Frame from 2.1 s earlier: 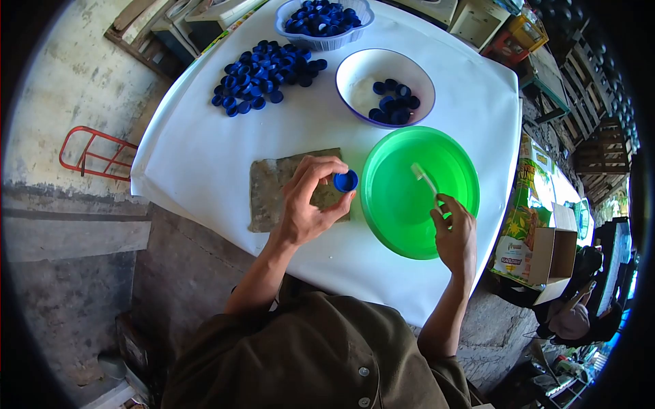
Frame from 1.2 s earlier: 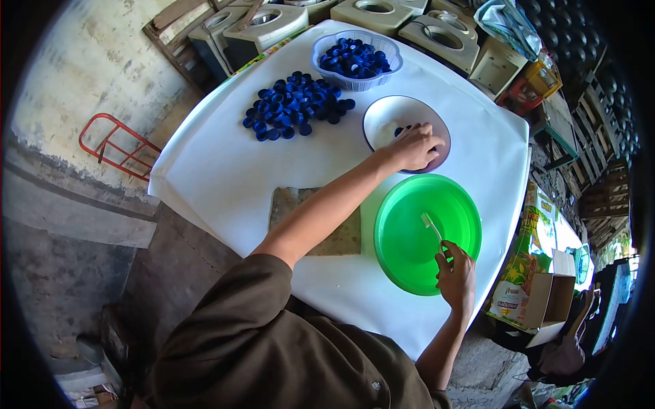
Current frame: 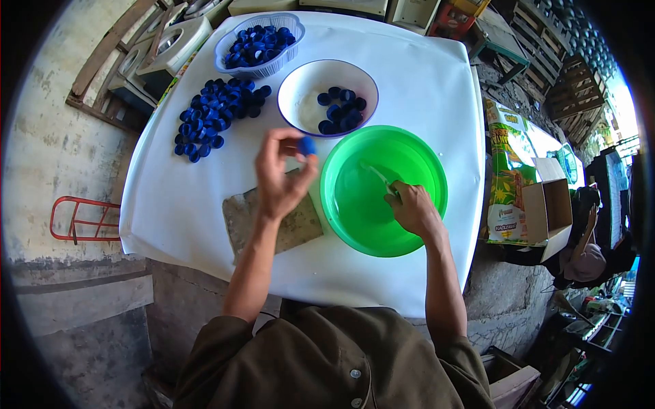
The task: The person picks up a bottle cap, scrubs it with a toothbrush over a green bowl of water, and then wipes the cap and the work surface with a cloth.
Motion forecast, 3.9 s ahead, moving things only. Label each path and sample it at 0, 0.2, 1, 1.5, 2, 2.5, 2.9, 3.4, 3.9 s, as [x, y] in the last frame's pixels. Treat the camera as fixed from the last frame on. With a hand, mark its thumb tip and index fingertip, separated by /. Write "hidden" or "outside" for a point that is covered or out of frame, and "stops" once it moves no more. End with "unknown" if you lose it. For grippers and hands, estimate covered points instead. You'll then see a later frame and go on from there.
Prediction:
white and green toothbrush: [385, 182] [390, 177] [411, 173] [413, 170] [413, 170] [414, 170] [408, 176] stops
blue bottle cap: [307, 146] [369, 171] [370, 166] [371, 164] [371, 189] [376, 167] [377, 164] [369, 155] [373, 156]
left hand: [314, 158]/[301, 135] [368, 183]/[375, 159] [366, 189]/[375, 176] [377, 178]/[379, 157] [362, 199]/[369, 178] [382, 181]/[378, 161] [387, 178]/[381, 151] [381, 165]/[384, 145] [369, 148]/[382, 147]
right hand: [388, 198]/[394, 195] [394, 195]/[400, 190] [415, 197]/[419, 191] [416, 197]/[420, 190] [416, 199]/[420, 191] [419, 198]/[423, 190] [418, 202]/[421, 191] [410, 201]/[413, 186] [409, 199]/[412, 185]

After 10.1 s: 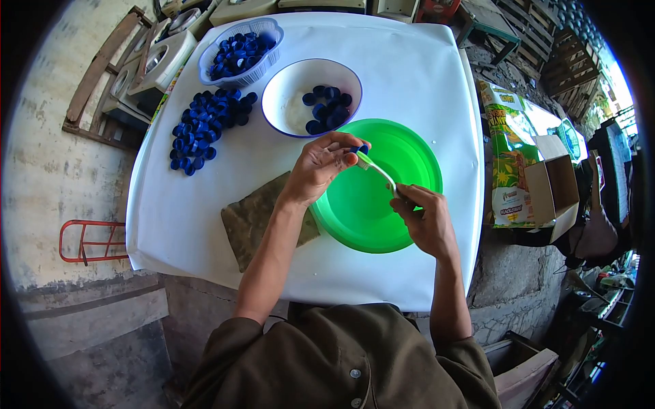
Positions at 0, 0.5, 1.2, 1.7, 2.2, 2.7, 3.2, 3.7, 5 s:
white and green toothbrush: [385, 175] [384, 177] [391, 170] [406, 172] [391, 166] [389, 167] [391, 164] [392, 162] [380, 168]
blue bottle cap: [360, 150] [357, 150] [362, 152] [368, 156] [362, 184] [367, 153] [353, 143] [358, 148] [344, 147]
left hand: [351, 159]/[358, 139] [355, 164]/[358, 140] [357, 158]/[360, 141] [370, 169]/[373, 149] [358, 189]/[363, 173] [367, 162]/[370, 140] [356, 153]/[361, 135] [356, 158]/[363, 139] [349, 154]/[351, 137]
right hand: [394, 202]/[396, 187] [391, 204]/[392, 192] [399, 197]/[401, 183] [414, 198]/[417, 187] [400, 187]/[405, 186] [397, 186]/[400, 180] [400, 189]/[403, 175] [397, 187]/[401, 173] [387, 194]/[390, 178]

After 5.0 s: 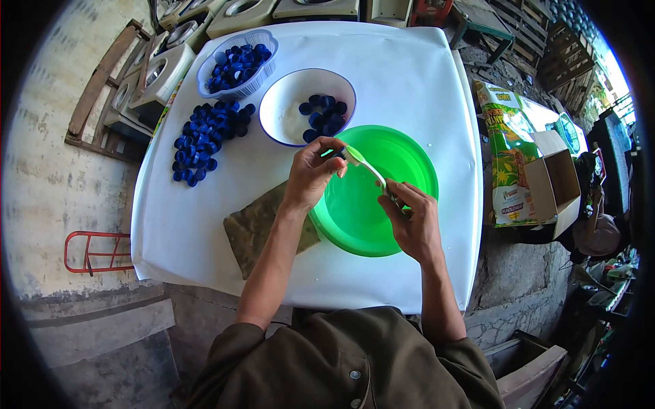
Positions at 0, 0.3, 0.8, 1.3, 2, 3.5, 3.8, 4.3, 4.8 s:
right hand: [382, 198]/[385, 182] [380, 197]/[384, 181] [381, 200]/[385, 185] [374, 202]/[379, 187] [371, 203]/[377, 187] [370, 205]/[375, 190] stops

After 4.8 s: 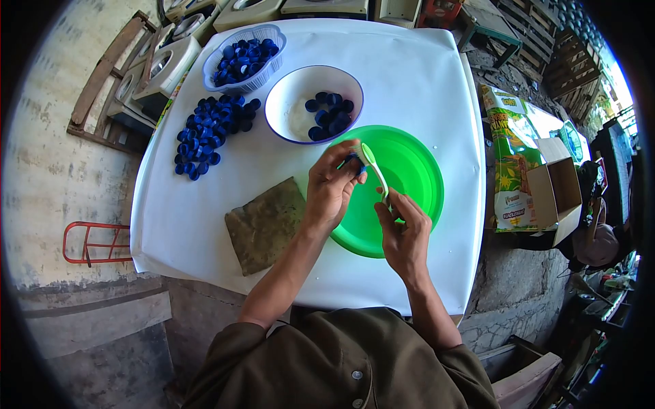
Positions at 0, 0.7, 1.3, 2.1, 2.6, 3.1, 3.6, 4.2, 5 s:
white and green toothbrush: [380, 176] [376, 184] [375, 184] [378, 182] [375, 187] [398, 176] [390, 175] [392, 164] [402, 173]
blue bottle cap: [354, 163] [348, 160] [348, 164] [347, 168] [345, 166] [352, 171] [364, 190] [364, 152] [365, 157]
left hand: [354, 160]/[352, 141] [347, 162]/[347, 145] [347, 164]/[346, 148] [345, 164]/[343, 153] [339, 164]/[336, 150] [353, 168]/[357, 159] [356, 195]/[364, 183] [362, 164]/[355, 139] [367, 169]/[355, 138]
right hand: [376, 209]/[381, 194] [375, 214]/[379, 198] [374, 212]/[378, 197] [376, 216]/[379, 199] [375, 218]/[378, 201] [401, 204]/[406, 191] [395, 194]/[400, 190] [400, 190]/[401, 175] [408, 199]/[412, 184]

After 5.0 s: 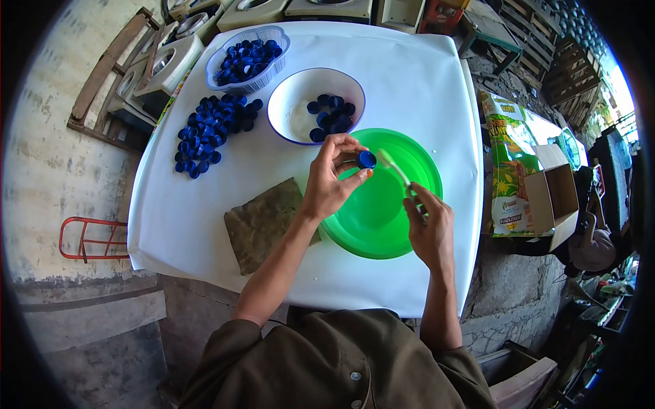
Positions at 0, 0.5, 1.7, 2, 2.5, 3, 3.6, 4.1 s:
blue bottle cap: [366, 160] [380, 173] [270, 228] [271, 228] [272, 232] [255, 224] [249, 223] hidden
left hand: [368, 171]/[357, 140] [382, 183]/[381, 167] [274, 237]/[268, 221] [273, 234]/[266, 221] [273, 241]/[265, 229] [258, 228]/[252, 218] [242, 221]/[240, 213] [232, 219]/[229, 213]

